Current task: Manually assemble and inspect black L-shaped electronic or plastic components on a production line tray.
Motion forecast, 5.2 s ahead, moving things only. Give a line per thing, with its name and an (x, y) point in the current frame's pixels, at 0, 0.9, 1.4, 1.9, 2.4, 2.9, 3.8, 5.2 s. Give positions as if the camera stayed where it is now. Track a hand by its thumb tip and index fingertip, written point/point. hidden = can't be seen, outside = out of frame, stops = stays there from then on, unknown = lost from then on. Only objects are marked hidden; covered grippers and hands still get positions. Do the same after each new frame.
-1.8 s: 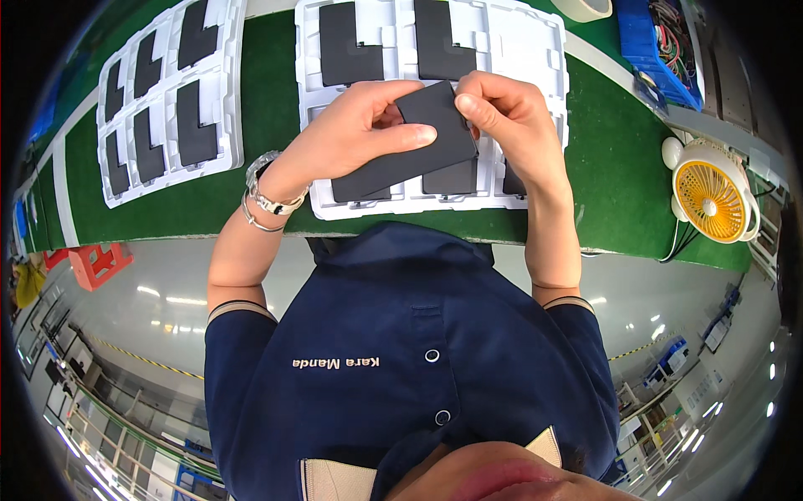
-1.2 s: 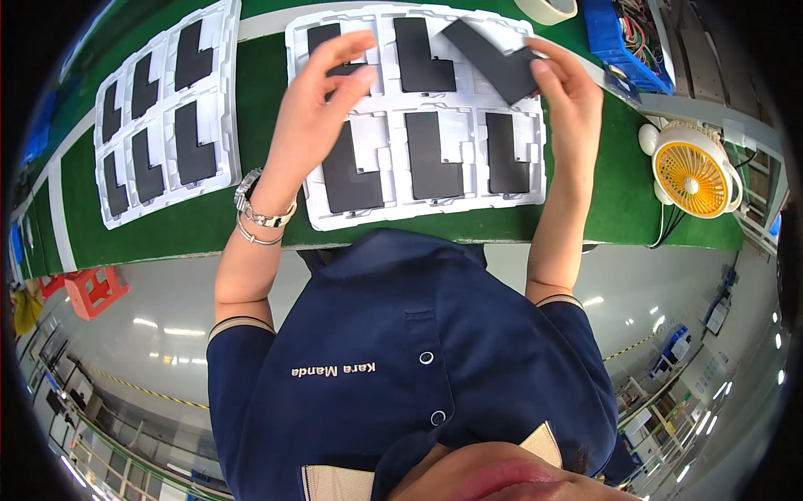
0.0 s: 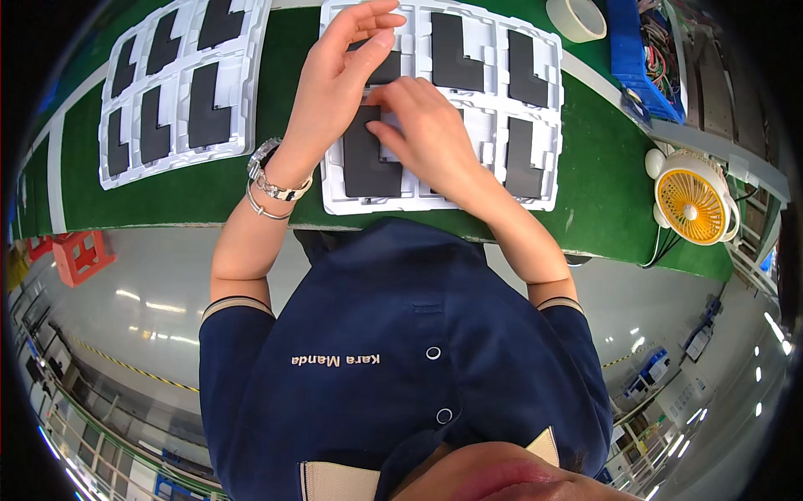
black L-shaped component: (365, 160) (405, 92) (409, 90) (413, 89) (447, 129) (418, 102) (426, 116) (372, 173)
left hand: (388, 35)/(394, 9) (421, 67)/(417, 79) (425, 70)/(412, 82) (424, 71)/(411, 78) (450, 115)/(449, 112) (437, 91)/(431, 84) (442, 111)/(439, 101) (402, 52)/(412, 52)
right hand: (378, 123)/(380, 102) (432, 106)/(430, 104) (432, 96)/(433, 112) (428, 95)/(436, 111) (463, 88)/(459, 77) (463, 87)/(465, 73) (474, 82)/(466, 99) (457, 122)/(465, 112)

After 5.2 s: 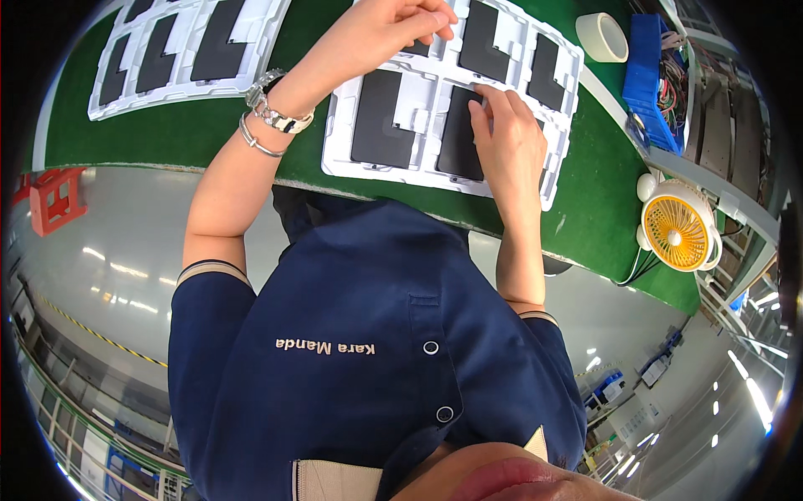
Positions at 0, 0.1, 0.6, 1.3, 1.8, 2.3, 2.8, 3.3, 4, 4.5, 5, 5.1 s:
black L-shaped component: (459, 138) (461, 139) (461, 57) (460, 53) (465, 63) (463, 44) (472, 93) (474, 71) (479, 82) (474, 101) (513, 123) (513, 135)
left hand: (445, 22)/(452, 26) (455, 37)/(459, 35) (478, 62)/(463, 49) (467, 46)/(456, 48) (471, 68)/(455, 54) (458, 45)/(456, 43) (470, 100)/(458, 84) (473, 72)/(457, 64) (471, 88)/(460, 70) (461, 118)/(458, 96) (419, 76)/(428, 39) (401, 92)/(416, 48)
right hand: (473, 105)/(484, 97) (475, 103)/(488, 94) (503, 71)/(499, 57) (469, 90)/(461, 80) (462, 90)/(462, 99) (466, 94)/(470, 94) (495, 79)/(492, 66) (494, 86)/(500, 72) (516, 76)/(492, 80) (489, 95)/(485, 110) (516, 148)/(518, 113) (514, 173)/(520, 139)

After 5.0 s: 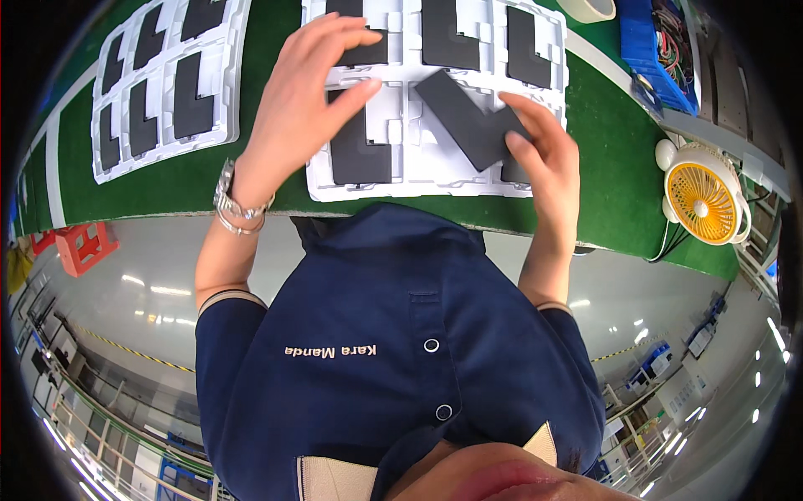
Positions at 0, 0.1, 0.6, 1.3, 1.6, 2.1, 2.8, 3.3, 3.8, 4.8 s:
black L-shaped component: (470, 125) (478, 137) (449, 158) stops
black L-shaped component: (513, 169) (513, 169) (513, 169) (425, 70) (411, 64) (413, 69) (412, 76) (425, 84) (405, 64) (419, 96)
left hand: (380, 87)/(380, 46) (370, 106)/(371, 57) (376, 94)/(379, 45) (444, 73)/(430, 60) (424, 52)/(417, 57) (420, 48)/(418, 59) (429, 60)/(419, 70) (438, 78)/(421, 75) (409, 44)/(412, 49) (438, 79)/(435, 68)
right hand: (503, 139)/(499, 100) (508, 165)/(509, 127) (533, 126)/(536, 112) (489, 57)/(481, 38) (452, 88)/(441, 77) (445, 88)/(436, 71) (445, 92)/(439, 92) (439, 91)/(441, 104) (438, 92)/(439, 95) (468, 85)/(471, 67)

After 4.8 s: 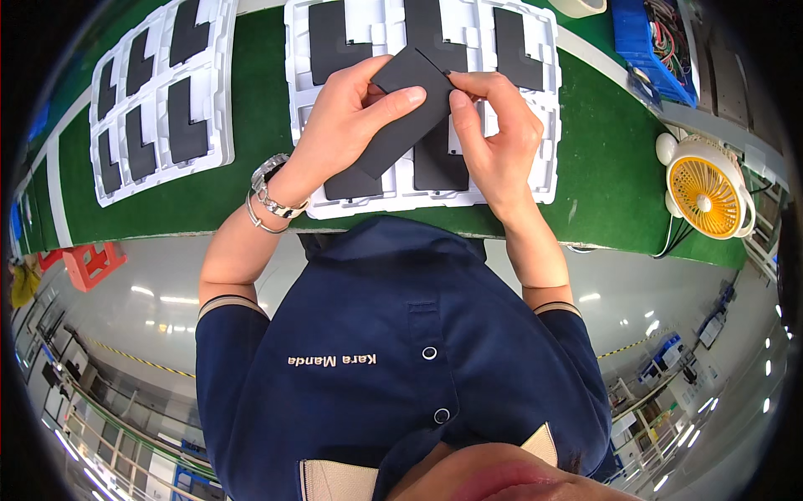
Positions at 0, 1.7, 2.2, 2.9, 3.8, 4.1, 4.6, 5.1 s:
black L-shaped component: (513, 50) (513, 50) (513, 50) (523, 37) (164, 36) (182, 31) stops
black L-shaped component: (351, 184) (351, 184) (351, 184) (318, 149) (97, 182) (104, 166) stops
black L-shaped component: (437, 163) (437, 163) (437, 163) (445, 142) (119, 161) stops
black L-shaped component: (405, 110) (409, 152) (507, 143) (526, 145) (172, 120) (179, 126) stops
white six-slot plastic tray: (425, 95) (425, 95) (431, 94) (439, 75) (123, 108) (125, 102) (145, 94) (145, 94)
white six-slot plastic tray: hidden hidden hidden hidden (397, 93) (438, 107) (446, 121) (446, 121)
left hand: (422, 93)/(420, 80) (426, 154)/(415, 142) (305, 124)/(281, 101) (255, 109)/(243, 62) (86, 156)/(87, 146) (92, 134)/(91, 128) (89, 131)/(85, 124) (251, 47)/(253, 12)
right hand: (453, 95)/(455, 77) (446, 121)/(431, 111) (543, 179)/(553, 157) (578, 168)/(579, 153) (533, 134)/(541, 106) (551, 172)/(563, 148) (391, 56)/(397, 41) (354, 21)/(364, 16)

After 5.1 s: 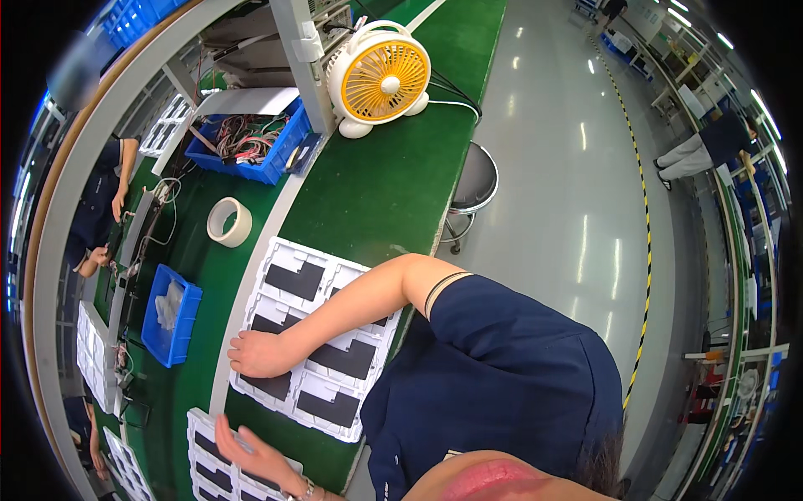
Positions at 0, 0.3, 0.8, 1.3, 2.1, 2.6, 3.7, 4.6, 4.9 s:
black L-shaped component: (267, 380) (275, 388) (274, 376) (269, 387) (269, 387) (273, 384) (268, 389) (279, 390) (287, 392)
left hand: (240, 430)/(222, 422) (250, 392)/(232, 379) (276, 365)/(260, 362) (257, 377)/(258, 369) (259, 375)/(264, 374) (269, 372)/(268, 375) (266, 374)/(267, 368) (280, 372)/(281, 368) (293, 376)/(292, 366)
right hand: (249, 370)/(247, 364) (258, 375)/(253, 368) (261, 365)/(253, 358) (285, 374)/(283, 373) (280, 374)/(286, 373) (285, 375)/(294, 371) (270, 359)/(258, 353) (266, 350)/(277, 352) (267, 352)/(282, 355)

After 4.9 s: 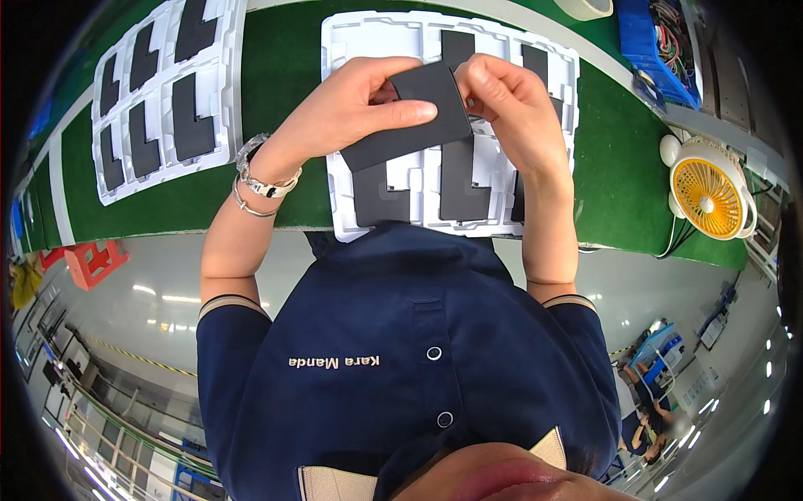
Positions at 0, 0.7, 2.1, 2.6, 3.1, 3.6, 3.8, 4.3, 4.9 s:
black L-shaped component: (414, 120) (428, 109) (353, 37) stops
black L-shaped component: (458, 50) (458, 50) (458, 50) (429, 88) (398, 62) (394, 61) (407, 71) (409, 70) (431, 60)
left hand: (429, 114)/(430, 100) (417, 79)/(414, 80) (369, 57)/(367, 6) (440, 104)/(430, 74) (410, 55)/(405, 67) (410, 56)/(405, 65) (420, 69)/(411, 67) (420, 68)/(412, 68) (383, 43)/(424, 46)
right hand: (470, 69)/(462, 92) (468, 68)/(456, 53) (474, 56)/(477, 37) (470, 57)/(477, 47) (431, 91)/(426, 82) (433, 83)/(424, 84) (429, 85)/(430, 98) (431, 84)/(431, 98) (480, 62)/(480, 57)

